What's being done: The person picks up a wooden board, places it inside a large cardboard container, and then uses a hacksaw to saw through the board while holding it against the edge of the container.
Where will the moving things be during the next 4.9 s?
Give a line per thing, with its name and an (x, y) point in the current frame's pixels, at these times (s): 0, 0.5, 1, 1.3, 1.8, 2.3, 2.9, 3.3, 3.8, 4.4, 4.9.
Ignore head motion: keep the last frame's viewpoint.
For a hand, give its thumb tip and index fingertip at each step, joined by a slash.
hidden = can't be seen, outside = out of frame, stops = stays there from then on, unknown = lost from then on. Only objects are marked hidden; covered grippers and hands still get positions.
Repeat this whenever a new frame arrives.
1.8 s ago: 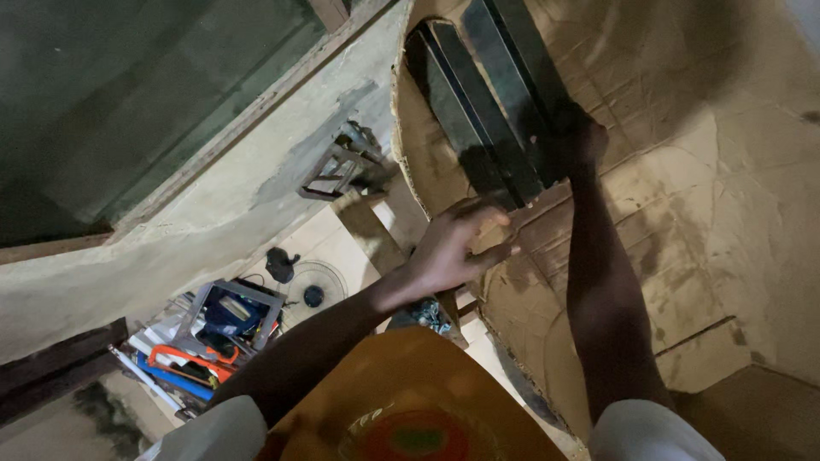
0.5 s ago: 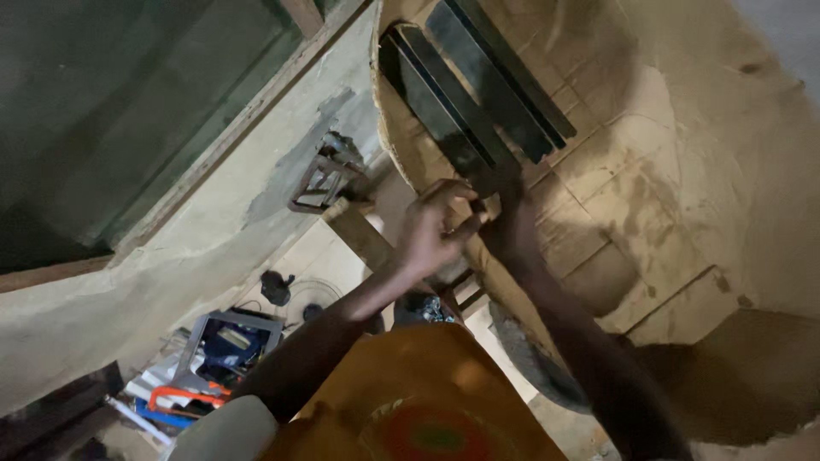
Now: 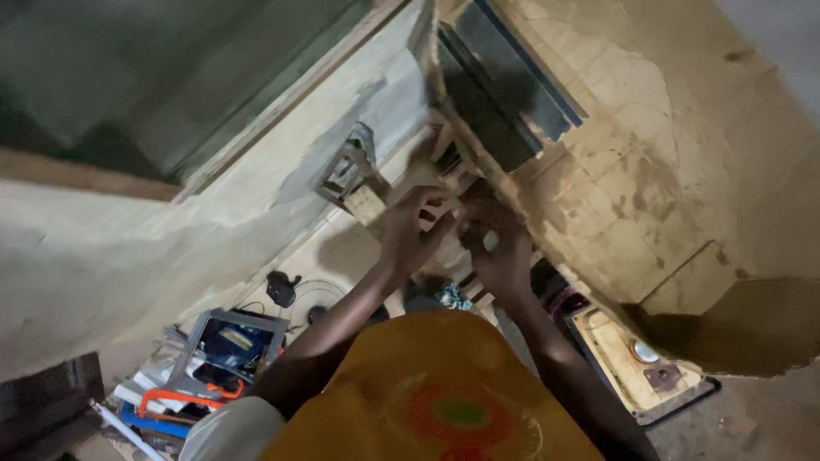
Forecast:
left hand: (454, 212)/(446, 192) (348, 307)/(339, 294) (318, 375)/(307, 370) (329, 428)/(318, 427) outside outside outside outside outside outside outside
right hand: (473, 224)/(475, 202) (364, 314)/(365, 295) (347, 374)/(337, 355) (346, 434)/(330, 417) outside outside outside outside outside outside outside

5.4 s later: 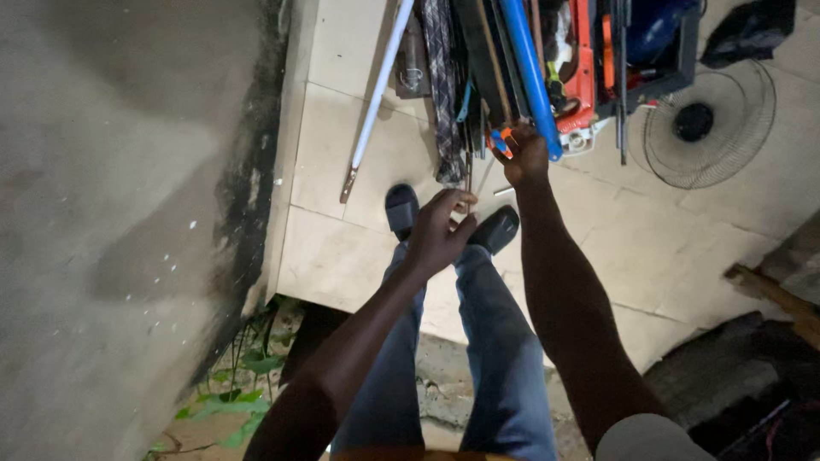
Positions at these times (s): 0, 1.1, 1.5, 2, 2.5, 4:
dark board bundle with exposed wood edge: (487, 54) (471, 41) (468, 60) (462, 127) (364, 306) outside
left hand: (474, 217)/(473, 200) (459, 217)/(455, 203) (461, 232)/(458, 218) (464, 255)/(420, 218) (476, 390)/(449, 295) outside
right hand: (526, 129)/(521, 124) (485, 92)/(484, 110) (509, 138)/(502, 132) (530, 255)/(520, 234) outside/(526, 404) outside

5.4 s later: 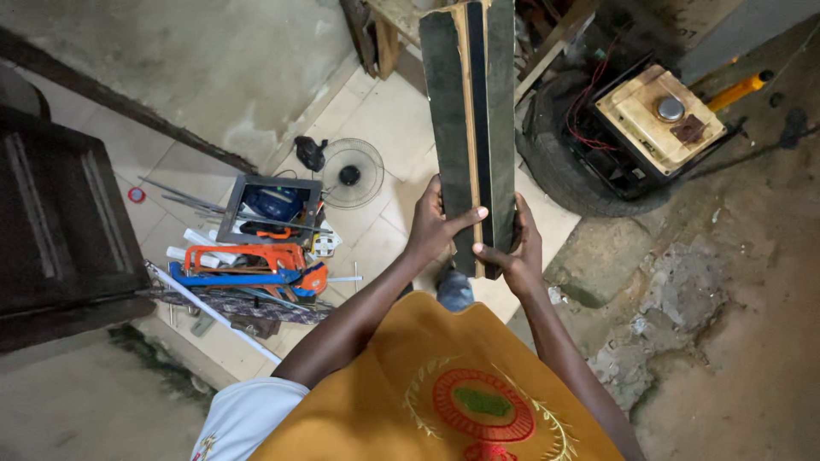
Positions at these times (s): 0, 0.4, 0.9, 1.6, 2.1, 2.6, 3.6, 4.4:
dark board bundle with exposed wood edge: (471, 128) (513, 62) outside outside outside outside outside outside
left hand: (483, 212)/(466, 181) (523, 146)/(503, 117) (571, 84)/(550, 61) outside outside outside outside outside
right hand: (474, 250)/(510, 192) (513, 185)/(545, 130) (565, 122)/(590, 72) outside outside outside outside outside

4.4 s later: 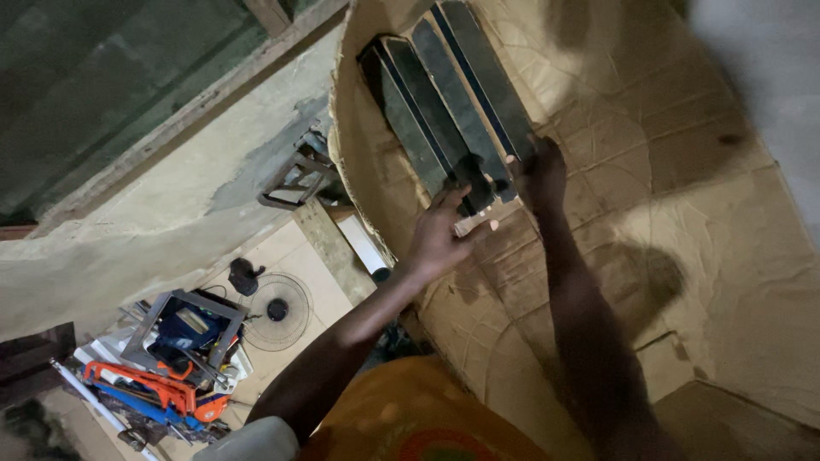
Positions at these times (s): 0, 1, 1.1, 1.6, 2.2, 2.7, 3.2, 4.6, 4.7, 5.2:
dark board bundle with exposed wood edge: (474, 97) (491, 130) (491, 130) (491, 130) (491, 130) hidden hidden hidden hidden hidden
left hand: (493, 227)/(467, 187) (506, 360)/(498, 324) (495, 376)/(487, 337) (417, 430)/(405, 403) outside outside outside outside outside outside
right hand: (506, 159)/(527, 137) (497, 363)/(506, 334) (496, 373)/(500, 351) (425, 444)/(421, 429) outside outside outside outside outside outside

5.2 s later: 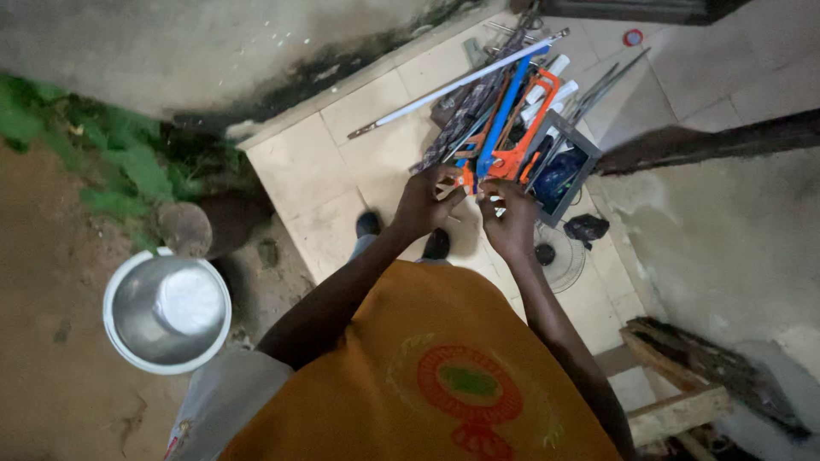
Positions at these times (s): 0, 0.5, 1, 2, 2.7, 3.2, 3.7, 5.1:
left hand: (464, 191)/(459, 172) (457, 135)/(459, 115) (424, 102)/(430, 89) (413, 145)/(418, 137) (415, 146)/(418, 140) (417, 140)/(419, 135) (417, 139)/(419, 135) (409, 146)/(412, 141)
right hand: (483, 195)/(482, 183) (478, 140)/(480, 134) (438, 118)/(445, 113) (423, 177)/(428, 177) (442, 187)/(441, 183) (448, 184)/(446, 179) (435, 174)/(434, 169) (426, 172)/(430, 174)

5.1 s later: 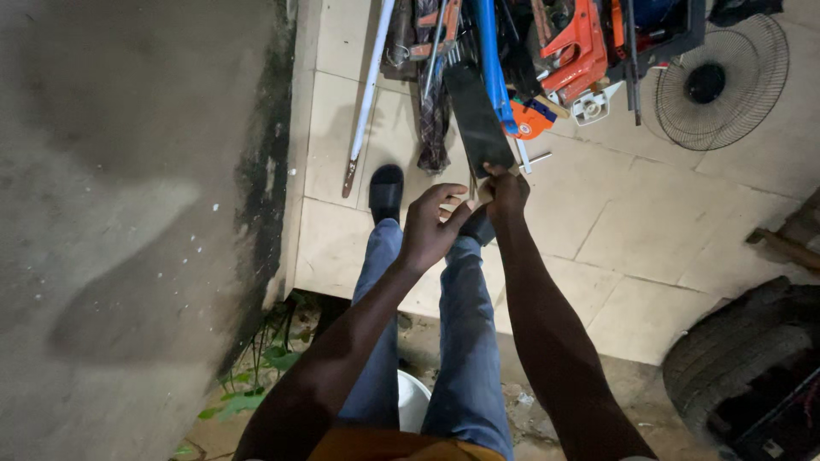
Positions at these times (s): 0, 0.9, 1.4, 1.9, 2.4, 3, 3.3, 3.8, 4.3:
glossy dark green board stack: (478, 120) (490, 162) (474, 215) (534, 417) outside outside outside outside outside
left hand: (470, 206)/(464, 190) (432, 229)/(427, 207) (424, 262)/(405, 248) outside/(502, 431) outside outside outside outside outside
right hand: (491, 168)/(497, 166) (526, 232)/(529, 218) (537, 365)/(540, 320) outside outside outside outside outside outside

